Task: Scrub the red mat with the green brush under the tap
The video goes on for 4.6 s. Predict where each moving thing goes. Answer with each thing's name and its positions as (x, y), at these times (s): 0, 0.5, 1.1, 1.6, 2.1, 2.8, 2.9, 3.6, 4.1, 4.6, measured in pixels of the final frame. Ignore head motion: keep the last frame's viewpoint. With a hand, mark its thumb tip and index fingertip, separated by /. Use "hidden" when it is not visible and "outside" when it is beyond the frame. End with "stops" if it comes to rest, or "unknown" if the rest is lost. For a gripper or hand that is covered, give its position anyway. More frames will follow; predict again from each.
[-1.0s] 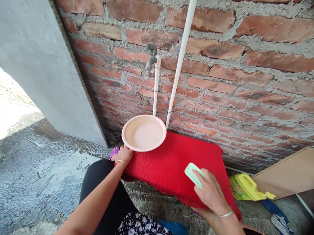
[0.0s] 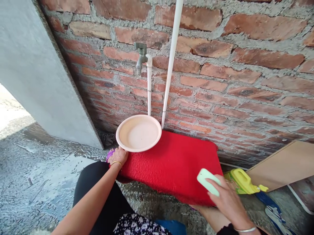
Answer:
light green scrub brush: (209, 181) (177, 188) (197, 177) (156, 171) (241, 192) (165, 157) (185, 158) (190, 149) (172, 137) (223, 148)
right hand: (213, 192)/(206, 181) (183, 201)/(172, 189) (198, 185)/(194, 177) (159, 180)/(153, 174) (245, 199)/(237, 191) (170, 164)/(163, 159) (189, 166)/(183, 159) (191, 155)/(188, 149) (175, 143)/(171, 138) (225, 151)/(221, 149)

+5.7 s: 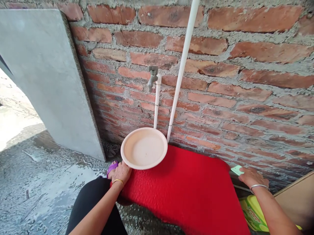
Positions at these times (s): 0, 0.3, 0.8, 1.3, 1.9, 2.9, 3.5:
light green scrub brush: (239, 171) (195, 157) (181, 159) (239, 177) (168, 163) (179, 168) (221, 181)
right hand: (240, 173)/(236, 169) (198, 165)/(193, 158) (186, 166)/(179, 159) (244, 183)/(236, 176) (173, 171)/(168, 164) (182, 176)/(177, 168) (224, 191)/(218, 183)

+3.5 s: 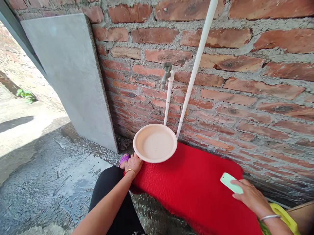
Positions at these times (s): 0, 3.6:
light green scrub brush: (232, 183) (255, 211)
right hand: (236, 194)/(229, 185) (258, 218)/(251, 209)

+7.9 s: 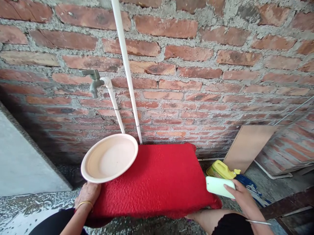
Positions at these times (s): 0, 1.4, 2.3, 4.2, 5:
light green scrub brush: (220, 187) (210, 167) (193, 176) (220, 201) (187, 170)
right hand: (224, 183)/(225, 183) (212, 166)/(214, 165) (199, 183)/(194, 178) (223, 211)/(214, 202) (195, 176)/(185, 172)

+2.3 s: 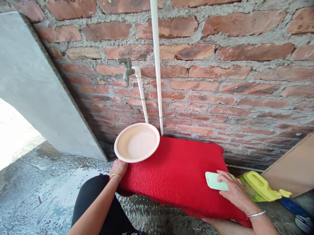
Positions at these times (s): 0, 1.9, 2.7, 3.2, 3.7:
light green scrub brush: (217, 181) (253, 221) (210, 172) (192, 175) (231, 173)
right hand: (224, 191)/(218, 184) (257, 234)/(243, 218) (220, 182)/(208, 174) (202, 184)/(191, 175) (239, 184)/(228, 173)

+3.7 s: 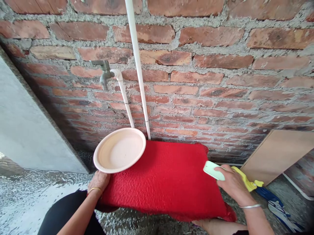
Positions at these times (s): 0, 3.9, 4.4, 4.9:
light green scrub brush: (215, 171) (214, 164) (215, 163) (158, 153)
right hand: (222, 180)/(212, 171) (211, 158)/(211, 159) (213, 158)/(214, 160) (161, 161)/(157, 154)

